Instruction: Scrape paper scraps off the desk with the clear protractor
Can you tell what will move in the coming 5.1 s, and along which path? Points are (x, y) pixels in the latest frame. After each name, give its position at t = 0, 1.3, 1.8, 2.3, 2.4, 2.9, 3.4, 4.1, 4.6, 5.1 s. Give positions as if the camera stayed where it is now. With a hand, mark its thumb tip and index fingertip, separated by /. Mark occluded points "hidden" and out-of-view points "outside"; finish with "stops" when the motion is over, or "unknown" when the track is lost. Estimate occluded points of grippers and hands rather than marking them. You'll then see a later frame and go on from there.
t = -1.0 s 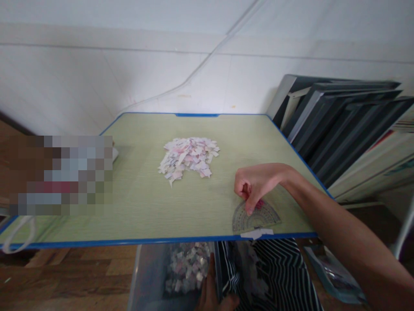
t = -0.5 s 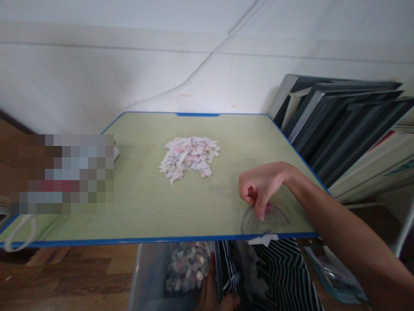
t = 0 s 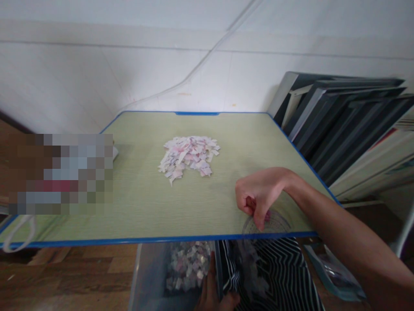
clear plastic protractor: (267, 227) (196, 223) (227, 160) (231, 154) (233, 151) (232, 146) (230, 154) (231, 155) (233, 153) (242, 157)
left hand: (225, 303)/(222, 260) (223, 291)/(216, 255) unknown
right hand: (264, 242)/(264, 217) (189, 219)/(179, 212) (220, 151)/(215, 149) (225, 145)/(228, 141) (228, 142)/(232, 138) (227, 143)/(232, 135) (224, 152)/(218, 149) (224, 155)/(215, 152) (227, 153)/(218, 149) (236, 159)/(228, 156)

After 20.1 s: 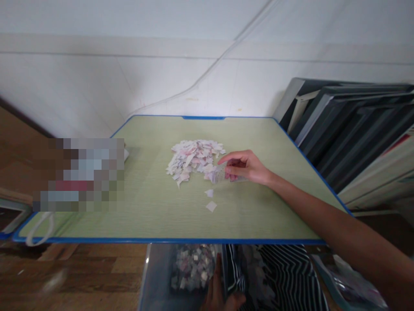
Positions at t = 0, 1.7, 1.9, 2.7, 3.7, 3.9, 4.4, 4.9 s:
clear plastic protractor: (228, 175) (230, 191) (223, 196) (226, 183) (234, 190) (223, 212) (222, 203) (217, 224)
right hand: (222, 173)/(217, 168) (225, 191)/(218, 188) (217, 196)/(208, 193) (221, 182)/(214, 179) (226, 193)/(224, 188) (213, 212)/(213, 205) (210, 202)/(213, 194) (207, 225)/(205, 218)

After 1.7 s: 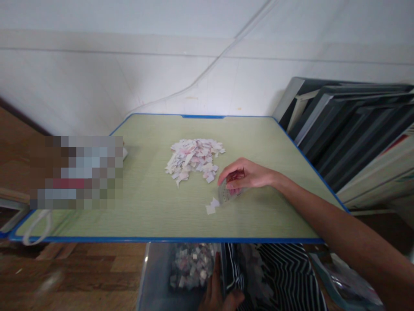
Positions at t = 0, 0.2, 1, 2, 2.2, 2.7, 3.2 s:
clear plastic protractor: (230, 190) (222, 195) (225, 183) (234, 189) (222, 211) (221, 202) (216, 223)
right hand: (225, 190)/(217, 187) (216, 195)/(207, 192) (221, 181)/(213, 178) (225, 192)/(223, 187) (213, 211)/(212, 204) (209, 201)/(212, 193) (206, 224)/(204, 217)

